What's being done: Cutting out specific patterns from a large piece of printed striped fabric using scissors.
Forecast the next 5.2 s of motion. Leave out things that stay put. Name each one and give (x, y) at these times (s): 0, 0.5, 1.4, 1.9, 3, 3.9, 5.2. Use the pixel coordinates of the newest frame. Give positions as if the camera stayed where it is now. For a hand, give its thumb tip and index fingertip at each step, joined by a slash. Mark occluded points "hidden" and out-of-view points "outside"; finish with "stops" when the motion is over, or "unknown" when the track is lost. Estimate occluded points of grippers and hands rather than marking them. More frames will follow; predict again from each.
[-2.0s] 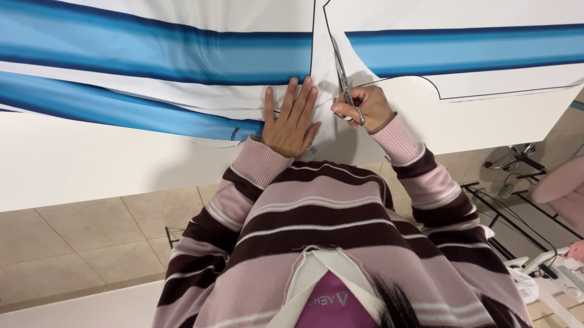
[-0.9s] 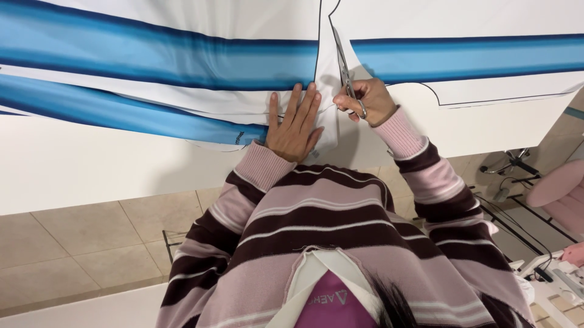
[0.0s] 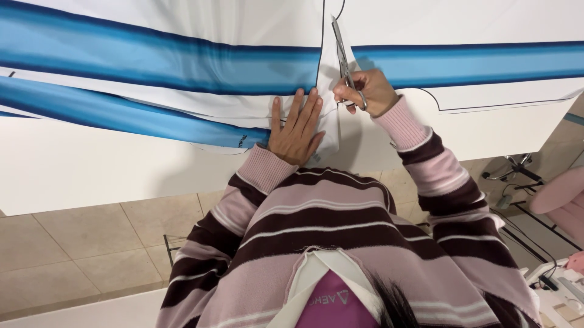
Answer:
metal scissors: (346, 69) (345, 72) (349, 70) (541, 58) (463, 114) (271, 112) (276, 114)
blue and white striped printed fabric: (279, 60) (279, 60) (279, 60) (280, 4) (257, 53) (209, 34) (227, 44)
left hand: (322, 132)/(317, 98) (322, 132)/(318, 98) (321, 125)/(318, 109) (172, 33)/outside (246, 122)/(250, 79) (253, 102)/(251, 96) (251, 101)/(251, 95)
right hand: (335, 89)/(339, 98) (335, 90)/(341, 97) (339, 92)/(342, 95) (506, 60)/(551, 53) (440, 114)/(463, 113) (263, 121)/(257, 127) (259, 122)/(265, 131)

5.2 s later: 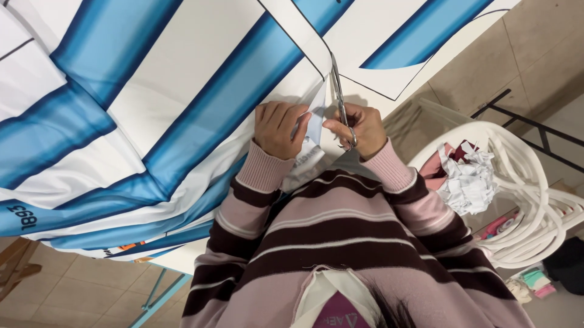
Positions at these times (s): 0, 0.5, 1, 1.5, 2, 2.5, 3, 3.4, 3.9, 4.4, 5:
metal scissors: (340, 106) (344, 107) (346, 94) (353, 98) (352, 98) (351, 89) (352, 89) (352, 87) (347, 73) (349, 72) (342, 61)
left hand: (307, 112)/(304, 108) (306, 114)/(304, 110) (310, 120)/(308, 116) (307, 123)/(305, 119) (303, 127)/(301, 125) (307, 131)/(305, 128) stops
right hand: (326, 124)/(336, 129) (331, 127)/(343, 130) (333, 116)/(344, 126) (340, 123)/(353, 127) (345, 125)/(358, 128) (343, 115)/(350, 116) (344, 116)/(356, 118) (348, 115)/(357, 117) (340, 101)/(349, 101) (343, 102)/(354, 101) (334, 90)/(345, 94)

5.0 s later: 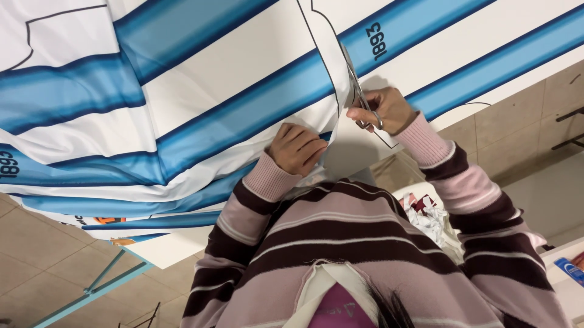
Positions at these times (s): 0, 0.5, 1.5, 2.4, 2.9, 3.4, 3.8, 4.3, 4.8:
metal scissors: (359, 90) (358, 89) (358, 80) (359, 69) (364, 68) (377, 63) (380, 59) (372, 62) (383, 57)
blue and white striped printed fabric: (283, 88) (281, 88) (283, 88) (285, 89) (287, 91) (290, 96) (303, 102) (315, 94) (315, 94)
left hand: (321, 150)/(323, 144) (321, 149)/(321, 144) (323, 149)/(321, 146) (323, 151)/(323, 147) (325, 152)/(324, 148) (331, 152)/(332, 149) (334, 154)/(333, 139) (355, 128)/(339, 104) (356, 128)/(342, 104)
right hand: (349, 114)/(356, 119) (348, 113)/(357, 118) (346, 103)/(356, 112) (350, 92)/(357, 101) (355, 94)/(365, 100) (365, 92)/(381, 94) (371, 84)/(382, 89) (363, 84)/(372, 94) (375, 87)/(387, 91)

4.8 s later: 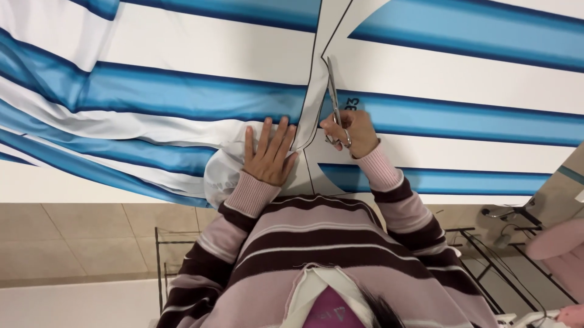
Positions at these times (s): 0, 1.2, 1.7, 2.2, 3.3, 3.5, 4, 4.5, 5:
metal scissors: (335, 103) (354, 101) (359, 96) (365, 118) (360, 155) (412, 137) (457, 150) (459, 180) (300, 115)
blue and white striped printed fabric: (274, 100) (274, 100) (274, 100) (278, 97) (339, 115) (339, 115) (310, 95) (280, 82) (247, 36)
left hand: (294, 154)/(291, 126) (296, 152)/(294, 128) (298, 153)/(296, 128) (274, 139)/(272, 132) (360, 213)/(368, 205) (296, 153)/(294, 128) (194, 91)/(167, 55) (197, 131)/(184, 105) (292, 78)/(289, 72)
right hand: (322, 124)/(329, 132) (344, 127)/(353, 129) (350, 124)/(362, 125) (359, 151)/(364, 136) (345, 187)/(377, 142) (392, 150)/(411, 130) (430, 151)/(463, 148) (429, 174)/(451, 178) (292, 127)/(294, 125)

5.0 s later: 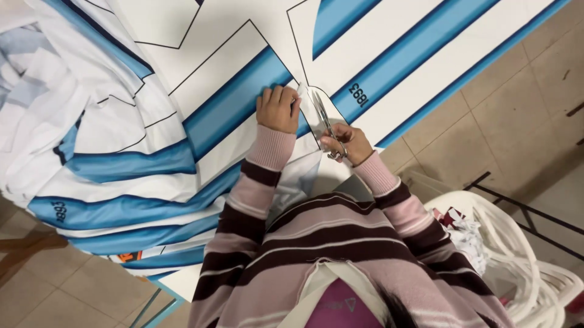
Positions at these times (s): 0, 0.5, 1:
blue and white striped printed fabric: (246, 96) (257, 85) (260, 80)

